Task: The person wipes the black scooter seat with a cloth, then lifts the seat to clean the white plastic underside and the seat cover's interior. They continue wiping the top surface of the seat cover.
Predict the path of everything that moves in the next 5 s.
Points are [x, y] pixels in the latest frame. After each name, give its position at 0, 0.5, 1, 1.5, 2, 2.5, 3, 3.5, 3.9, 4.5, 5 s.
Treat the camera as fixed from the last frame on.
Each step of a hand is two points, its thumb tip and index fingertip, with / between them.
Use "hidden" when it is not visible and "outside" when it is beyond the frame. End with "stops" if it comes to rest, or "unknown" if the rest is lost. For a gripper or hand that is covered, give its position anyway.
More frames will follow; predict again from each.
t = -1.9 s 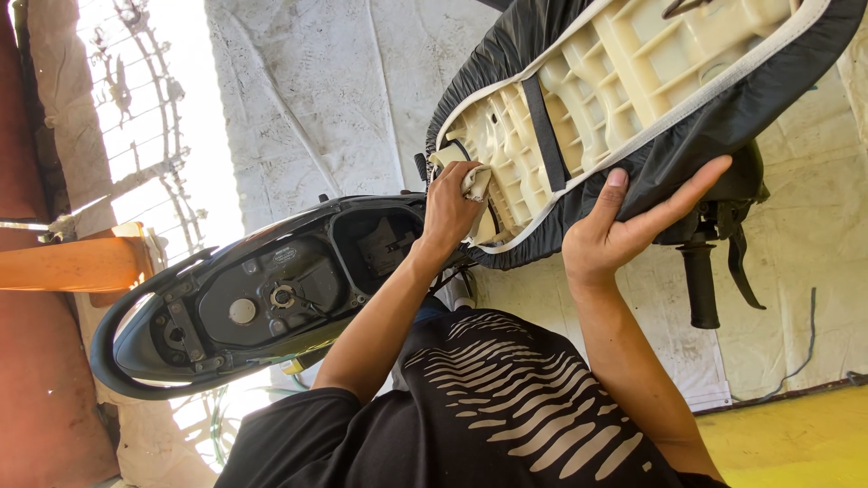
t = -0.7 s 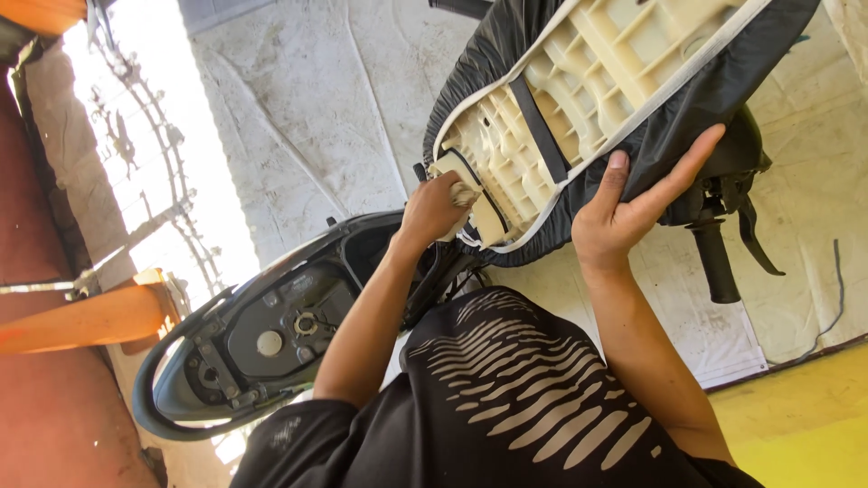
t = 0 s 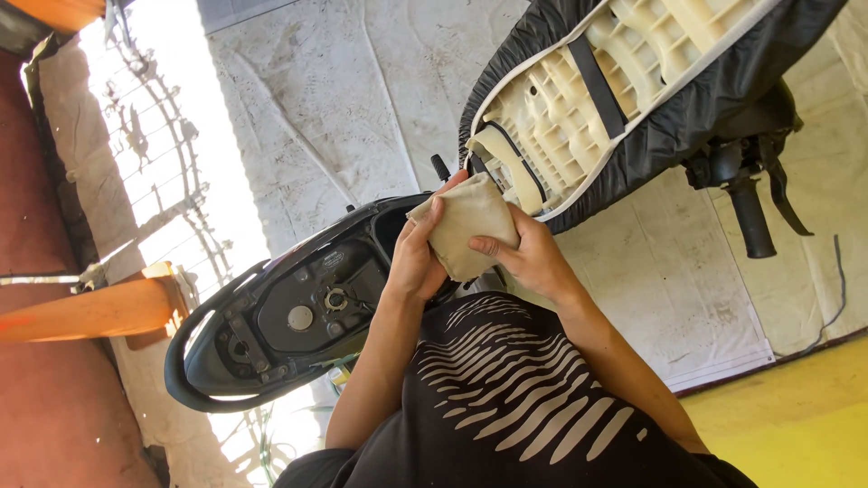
off-white cleaning cloth: [469, 226] [492, 256] [462, 270] [537, 222] [525, 210] [520, 77] [530, 94] [537, 101] [484, 131] [546, 121] [511, 111]
black scooter seat with white underside: [637, 75] [637, 75] [637, 75] [637, 75] [632, 43] [625, 53] [645, 64] [644, 72] [649, 66] stops
left hand: [438, 198]/[459, 173] [423, 239]/[422, 220] [422, 240]/[467, 252] [484, 205]/[529, 205] [473, 209]/[512, 194] [552, 87]/[520, 65] [543, 102]/[526, 83] [549, 115]/[533, 79] [468, 119]/[471, 124] [547, 142]/[549, 103] [509, 108]/[504, 103]
right hand: [468, 246]/[479, 222] [492, 259]/[499, 239] [455, 310]/[448, 278] [735, 176]/[734, 160] [692, 132]/[797, 49] [648, 119]/[736, 63] [655, 107]/[742, 61] [655, 110]/[738, 72] stops

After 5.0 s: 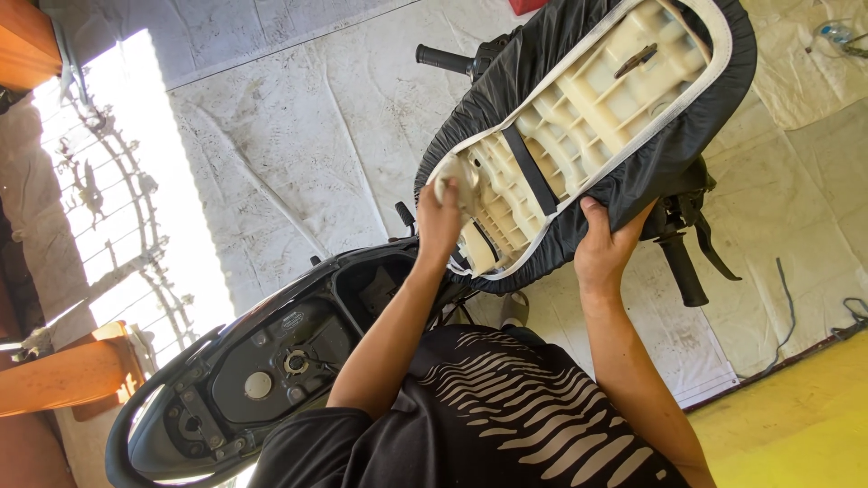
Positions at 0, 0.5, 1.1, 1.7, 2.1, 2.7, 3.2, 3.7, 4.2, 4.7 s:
off-white cleaning cloth: [457, 184] [475, 175] [461, 179] [504, 223] [505, 230] [496, 260] [490, 220] [489, 219] [496, 250] [501, 233]
left hand: [454, 184]/[450, 176] [482, 186]/[482, 170] [471, 173]/[459, 167] [513, 227]/[509, 206] [515, 236]/[510, 213] [508, 262]/[505, 256] [498, 224]/[497, 209] [499, 223]/[498, 212] [504, 256]/[504, 240] [501, 244]/[505, 217]

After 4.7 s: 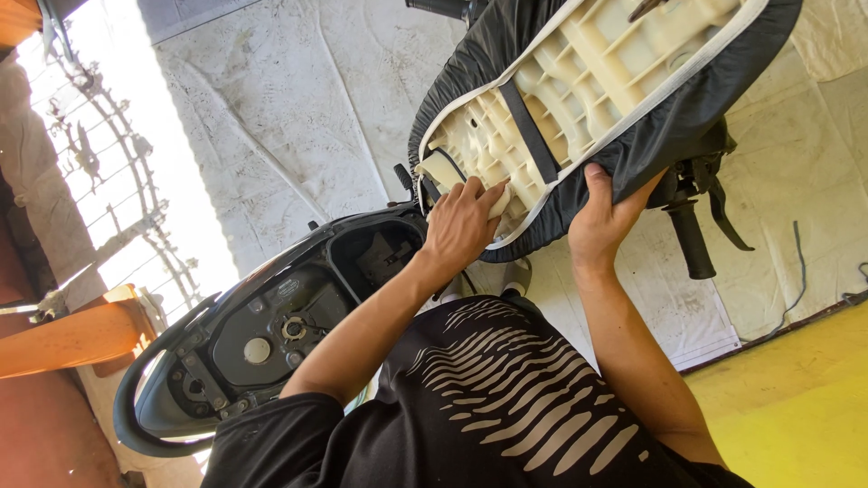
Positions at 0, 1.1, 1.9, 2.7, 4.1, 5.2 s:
off-white cleaning cloth: [496, 202] [456, 151] [471, 134] [527, 228] [514, 235] [575, 203]
black scooter seat with white underside: [597, 95] [596, 99] [598, 104] [599, 93] [594, 91] [578, 116]
left hand: [496, 213]/[502, 184] [463, 145]/[459, 153] [483, 124]/[472, 106] [542, 237]/[543, 223] [499, 191]/[531, 188] [499, 3]/[479, 4]
right hand: [589, 161]/[658, 134] [589, 162]/[659, 139] [584, 180]/[650, 156] [591, 170]/[653, 150] [464, 277]/[525, 185] [529, 214]/[588, 147]

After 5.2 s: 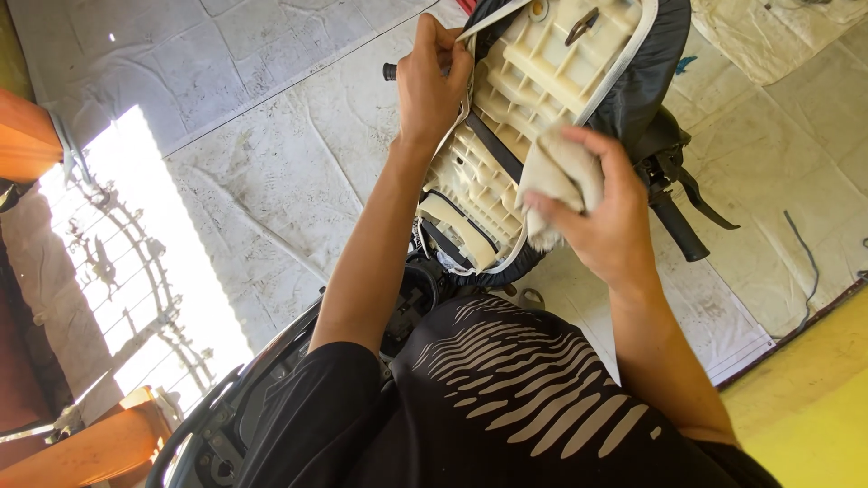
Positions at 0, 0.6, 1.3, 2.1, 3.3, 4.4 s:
off-white cleaning cloth: [559, 183] [553, 72] [494, 106] [535, 192] [490, 193] [518, 82]
black scooter seat with white underside: [545, 119] [553, 116] [550, 112] [551, 118] [557, 118] [561, 91]
left hand: [462, 47]/[447, 50] [473, 49]/[490, 17] [469, 52]/[487, 20] [472, 54]/[481, 37] [481, 173]/[474, 169] [521, 70]/[514, 53]
right hand: [522, 202]/[558, 134] [542, 109]/[540, 77] [499, 140]/[487, 109] [541, 185]/[549, 181] [581, 161]/[566, 121] [604, 163]/[653, 83]

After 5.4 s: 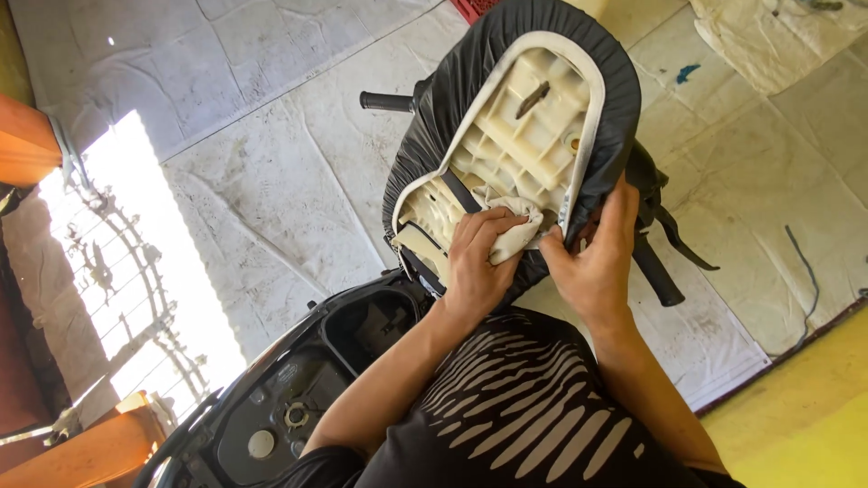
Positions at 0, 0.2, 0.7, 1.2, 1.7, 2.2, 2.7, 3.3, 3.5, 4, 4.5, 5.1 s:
off-white cleaning cloth: [513, 228] [510, 249] [481, 198] [453, 192] [485, 230] [491, 241] [510, 263] [466, 298] [444, 277] [475, 283] [454, 368] outside
black scooter seat with white underside: [515, 149] [516, 155] [508, 156] [514, 162] [518, 165] [519, 168] [521, 164] [529, 166] [530, 167] [531, 158] [510, 165] [301, 350]
left hand: [527, 232]/[524, 215] [513, 256]/[521, 234] [491, 203]/[482, 195] [445, 200]/[435, 179] [490, 241]/[490, 228] [502, 248]/[493, 246] [512, 284]/[515, 271] [461, 309]/[463, 296] [435, 275]/[427, 271] [470, 301]/[470, 287] [454, 352]/[427, 331] outside
right hand: [556, 233]/[614, 154] [556, 237]/[612, 156] [541, 244]/[597, 162] [542, 249]/[599, 168] [545, 253]/[604, 179] [548, 260]/[605, 185] [552, 256]/[603, 183] [556, 248]/[615, 186] [562, 248]/[608, 189] [562, 241]/[613, 179] [557, 250]/[549, 215] outside/[321, 411]

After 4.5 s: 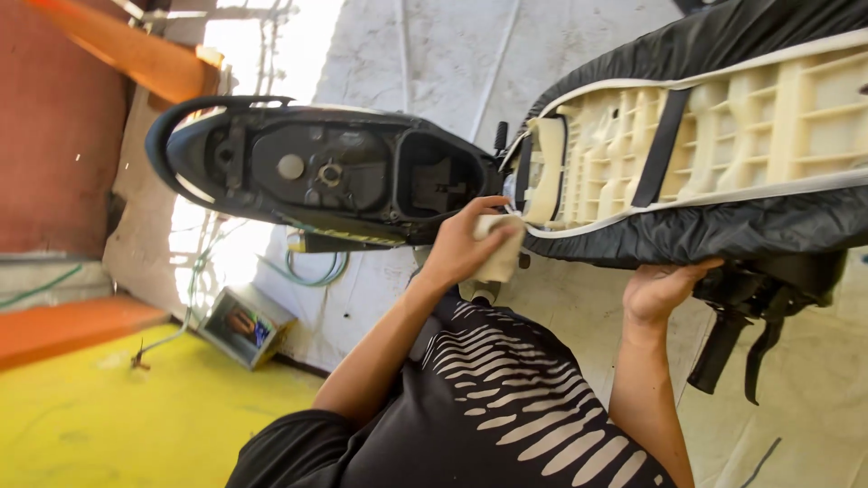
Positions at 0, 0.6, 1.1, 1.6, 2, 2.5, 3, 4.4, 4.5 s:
off-white cleaning cloth: [499, 245] [299, 244] [261, 235] [265, 235] [322, 221] [421, 177] [528, 156] [310, 194] [371, 180]
black scooter seat with white underside: [712, 149] [396, 119] [339, 166] [347, 168] stops
left hand: [512, 235]/[508, 200] [327, 220]/[303, 195] [246, 209]/[246, 208] [251, 214]/[250, 213] [304, 206]/[308, 188] [415, 186]/[425, 152] [194, 126]/[186, 111] [169, 143]/[170, 122] [166, 142]/[169, 122]
right hand: [686, 245]/[716, 212] [355, 240]/[395, 163] [317, 233]/[291, 190] [307, 237]/[309, 206] [329, 214]/[336, 203] [453, 153]/[423, 152] [536, 142]/[544, 143] [319, 223]/[293, 187] [379, 200]/[358, 172]

